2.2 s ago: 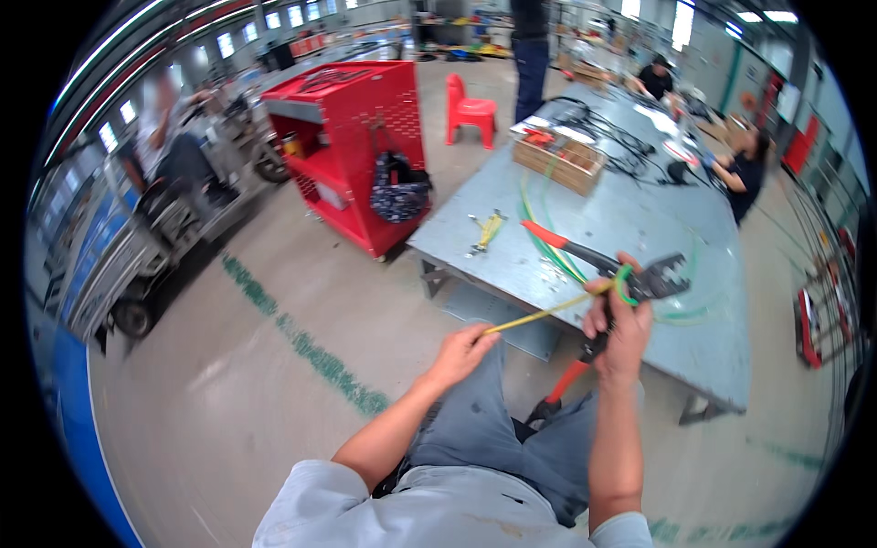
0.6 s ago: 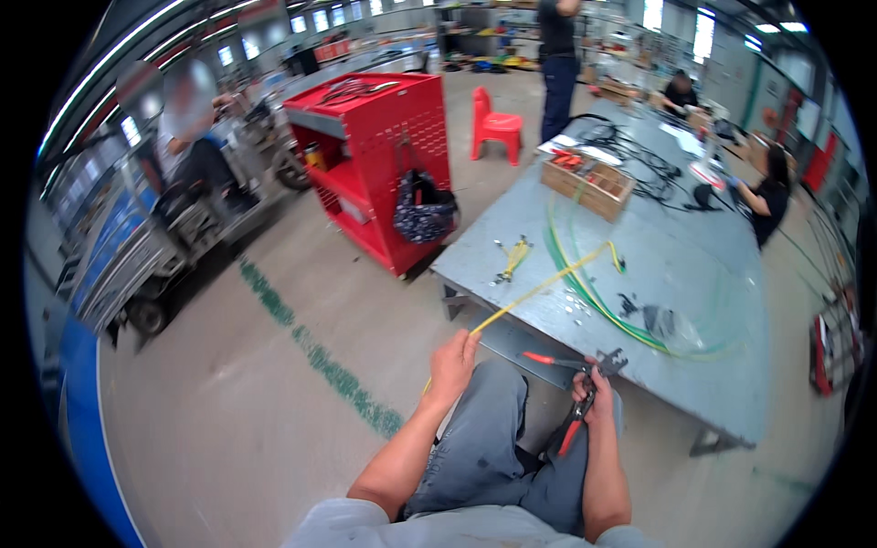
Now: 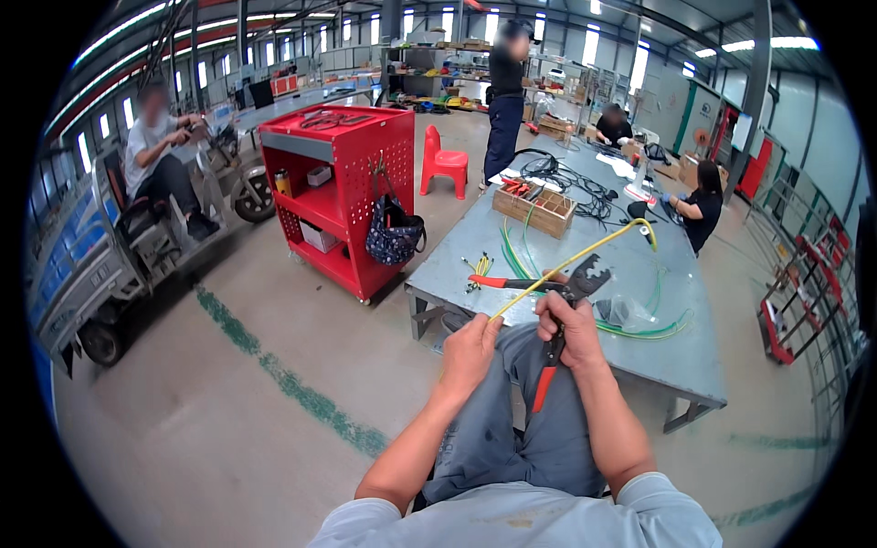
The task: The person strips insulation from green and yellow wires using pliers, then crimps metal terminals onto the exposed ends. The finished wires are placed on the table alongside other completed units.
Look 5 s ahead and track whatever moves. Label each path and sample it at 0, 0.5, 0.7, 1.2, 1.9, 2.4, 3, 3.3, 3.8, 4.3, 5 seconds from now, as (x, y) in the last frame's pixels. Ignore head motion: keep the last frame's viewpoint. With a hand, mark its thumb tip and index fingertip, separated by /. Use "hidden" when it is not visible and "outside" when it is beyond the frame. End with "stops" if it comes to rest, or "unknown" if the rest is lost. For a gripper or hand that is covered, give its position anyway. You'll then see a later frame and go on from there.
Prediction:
long green and yellow wire: (528, 293) (546, 315) (540, 303) (520, 276) (492, 229) (516, 246) (522, 252) (523, 253) (524, 253) (538, 295) (587, 316)
red-handled crimping pliers: (565, 295) (564, 310) (553, 313) (532, 306) (529, 287) (540, 276) (546, 280) (546, 283) (546, 288) (593, 261) (738, 327)
left hand: (499, 321)/(486, 331) (517, 344)/(511, 351) (516, 351)/(516, 362) (487, 330)/(497, 343) (490, 320)/(506, 331) (498, 326)/(512, 341) (500, 330)/(516, 346) (500, 331)/(516, 347) (502, 334)/(516, 347) (500, 339)/(504, 353) (381, 325)/(374, 323)
right hand: (551, 294)/(548, 274) (544, 314)/(548, 293) (533, 317)/(538, 292) (514, 309)/(525, 279) (505, 281)/(515, 249) (517, 277)/(526, 248) (521, 283)/(530, 258) (523, 286)/(529, 262) (523, 290)/(530, 267) (571, 255)/(574, 235) (762, 302)/(759, 305)

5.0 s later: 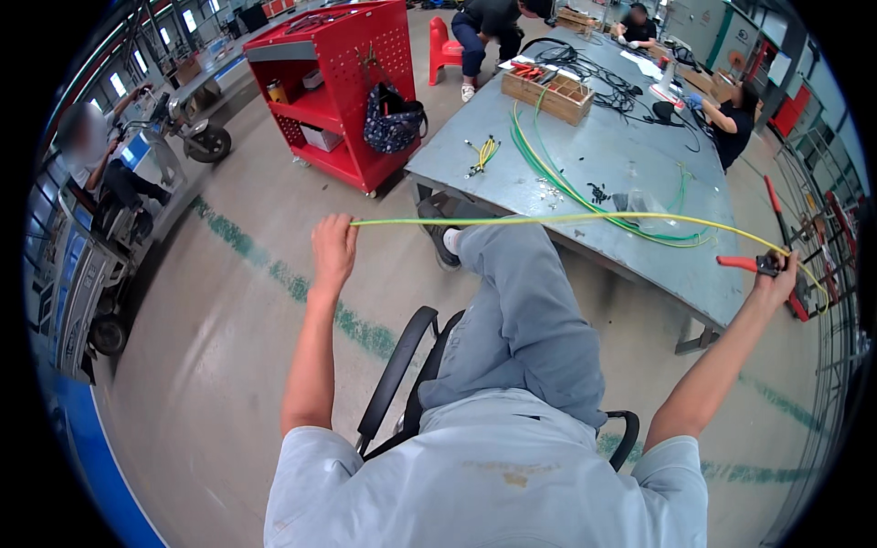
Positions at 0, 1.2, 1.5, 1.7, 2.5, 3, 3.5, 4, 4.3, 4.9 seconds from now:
long green and yellow wire: (589, 216) hidden hidden (336, 223) (528, 196) (511, 204) (510, 200) (511, 202) (502, 202) (486, 206)
red-handled crimping pliers: (765, 266) (554, 184) (602, 212) (613, 236) (565, 231) (547, 217) (547, 216) (549, 217) (553, 217) (585, 210)
right hand: (794, 248)/(790, 249) (543, 165)/(538, 168) (592, 202)/(586, 201) (604, 231)/(597, 227) (556, 222)/(563, 231) (544, 213)/(551, 219) (546, 211)/(551, 216) (545, 212)/(552, 216) (549, 210)/(555, 217) (575, 194)/(578, 202)

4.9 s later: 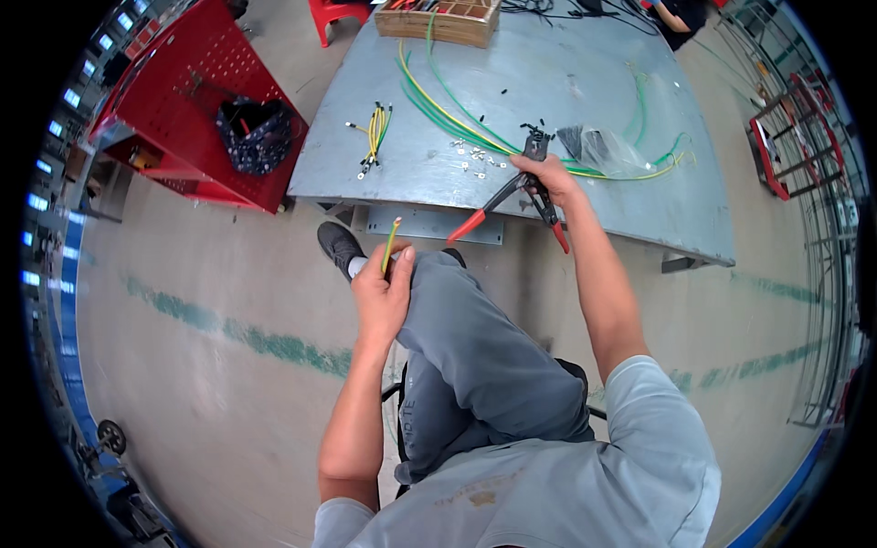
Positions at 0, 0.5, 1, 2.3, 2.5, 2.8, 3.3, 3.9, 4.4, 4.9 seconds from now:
long green and yellow wire: (388, 252) (387, 320) (429, 310) (455, 152) (450, 160) (411, 241) (363, 221) (374, 257) (392, 265) (388, 263)
red-handled crimping pliers: (529, 175) (567, 164) (562, 155) (600, 201) (585, 202) (575, 215) (483, 316) (485, 333) stops
metal ring terminal: hidden hidden hidden hidden hidden (426, 175) (429, 228) (466, 248) (480, 266) (468, 265)
left hand: (410, 251)/(405, 246) (407, 192)/(381, 174) (412, 171)/(417, 210) (452, 173)/(445, 172) (445, 175)/(439, 171) (425, 167)/(427, 165) (424, 210)/(440, 206) (449, 254)/(455, 230) (466, 265)/(470, 244) (463, 261)/(464, 248)
right hand: (511, 159)/(517, 165) (570, 132)/(546, 138) (606, 188)/(541, 146) (598, 250)/(558, 210) (580, 245)/(537, 207) (588, 249)/(526, 211) (513, 364)/(431, 347) (519, 376)/(430, 366) (538, 370)/(435, 368) (536, 364)/(437, 374)

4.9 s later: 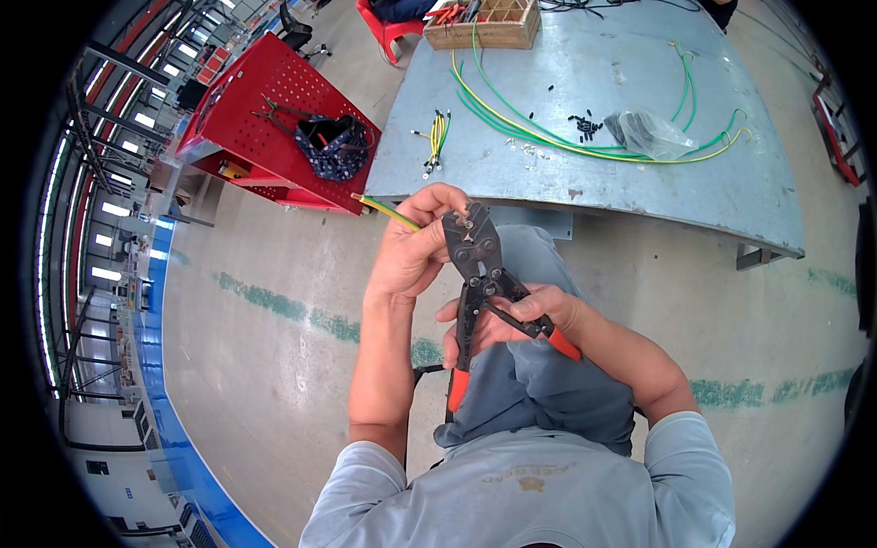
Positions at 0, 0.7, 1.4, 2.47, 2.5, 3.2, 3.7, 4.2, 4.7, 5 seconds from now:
long green and yellow wire: (397, 216) (400, 217) (400, 216) (417, 245) (417, 249) (440, 217) (432, 222) (414, 232) (389, 232) (365, 229)
red-handled crimping pliers: (485, 284) (483, 281) (481, 282) (486, 260) (486, 258) (479, 252) (474, 261) (470, 258) (442, 244) (423, 239)
metal ring terminal: (465, 221) (462, 220) (459, 220) (471, 196) (473, 193) (465, 194) (455, 203) (451, 207) (427, 206) (393, 202)
left hand: (457, 215)/(463, 208) (455, 213)/(462, 202) (449, 219)/(457, 208) (325, 200)/(388, 167) (321, 201)/(383, 170) (429, 232)/(434, 208) (419, 236)/(427, 215) (401, 245)/(419, 233) (382, 247)/(391, 214) (363, 247)/(358, 197)
right hand: (524, 312)/(441, 317) (517, 306)/(445, 316) (510, 307)/(444, 311) (501, 308)/(451, 296) (501, 306)/(451, 294) (484, 296)/(449, 276) (473, 301)/(447, 274) (464, 286)/(448, 242) (449, 265)/(431, 220) (435, 263)/(415, 228)

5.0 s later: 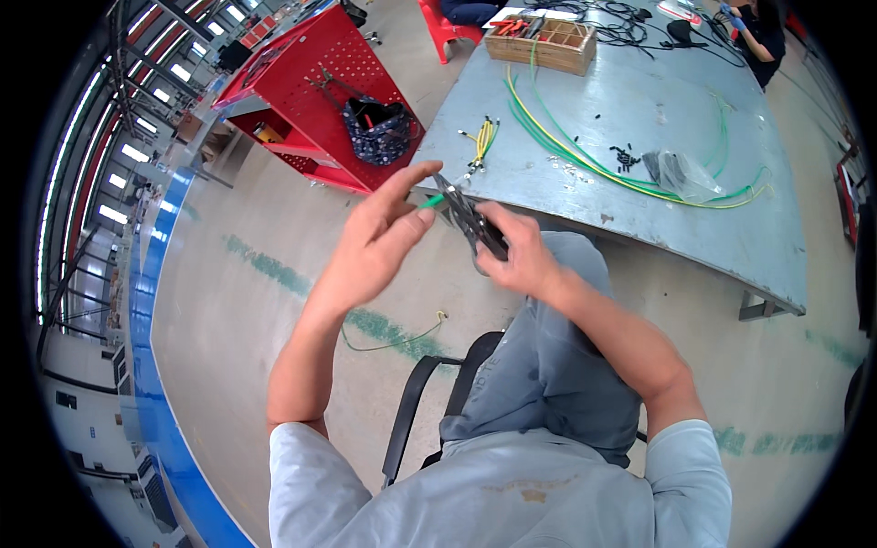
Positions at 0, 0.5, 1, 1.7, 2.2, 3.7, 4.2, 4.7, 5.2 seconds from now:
long green and yellow wire: (430, 203) (356, 318) (357, 335) (351, 252) (355, 264) (401, 363) (388, 349) (388, 345) (356, 272)
red-handled crimping pliers: (477, 226) (450, 197) (465, 190) (478, 185) (466, 183) (473, 199) (467, 203) (469, 201) (473, 197)
metal ring terminal: (463, 184) (413, 163) (429, 148) (451, 129) (446, 131) (449, 154) (446, 157) (448, 156) (449, 150)
left hand: (439, 215)/(435, 170) (424, 173)/(418, 171) (446, 159)/(437, 159) (497, 269)/(467, 235) (520, 233)/(505, 219) (437, 168)/(435, 162) (431, 170)/(430, 166) (433, 168)/(431, 167) (439, 185)/(416, 161)
right hand: (483, 251)/(473, 214) (455, 210)/(457, 193) (451, 196)/(464, 189) (458, 193)/(472, 191) (441, 199)/(463, 200) (466, 223)/(468, 191) (463, 228)/(462, 192) (467, 223)/(470, 205) (467, 215)/(472, 208)

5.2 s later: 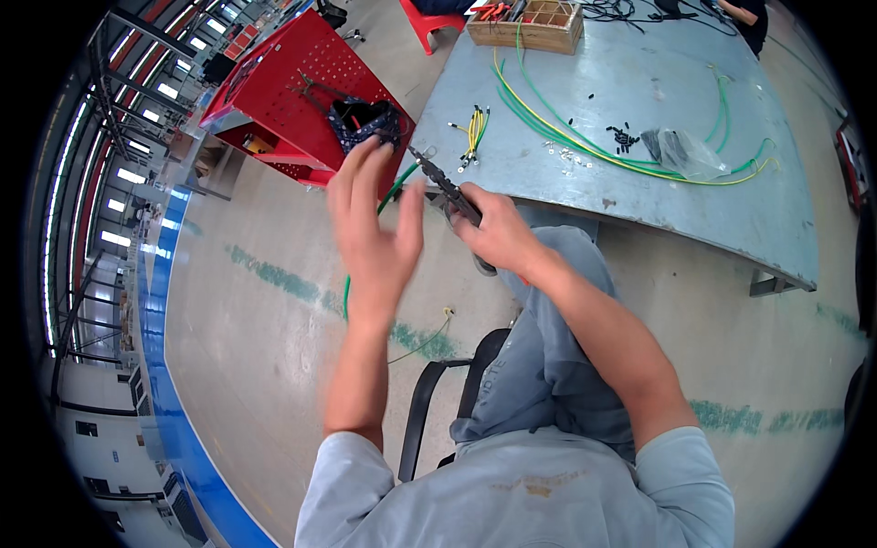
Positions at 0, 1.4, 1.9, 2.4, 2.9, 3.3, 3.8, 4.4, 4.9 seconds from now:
long green and yellow wire: (347, 290) (392, 383) (317, 326) (339, 319) (413, 312) (417, 299) (412, 298) (391, 346) (471, 339)
red-handled crimping pliers: (459, 203) (450, 203) (548, 126) (702, 211) (699, 204) stops
metal ring terminal: (430, 152) (416, 155) (438, 188) (457, 217) (474, 242) (473, 242) (468, 240) (500, 267) (488, 331)
small black insulating sleeve: hidden hidden hidden hidden hidden hidden (607, 115) (514, 257) hidden
left hand: (421, 195)/(393, 171) (411, 175)/(403, 164) (243, 155)/(244, 138) (295, 222)/(291, 204) (466, 249)/(465, 248) (467, 249)/(466, 246) (464, 250)/(462, 243) (487, 281)/(485, 274) (471, 344)/(473, 331)
right hand: (456, 220)/(461, 211) (444, 212)/(452, 204) (535, 137)/(525, 135) (709, 199)/(700, 202) (698, 206)/(712, 209) (619, 144)/(620, 137) (605, 122)/(606, 119) (525, 267)/(520, 252) (523, 323)/(509, 313)

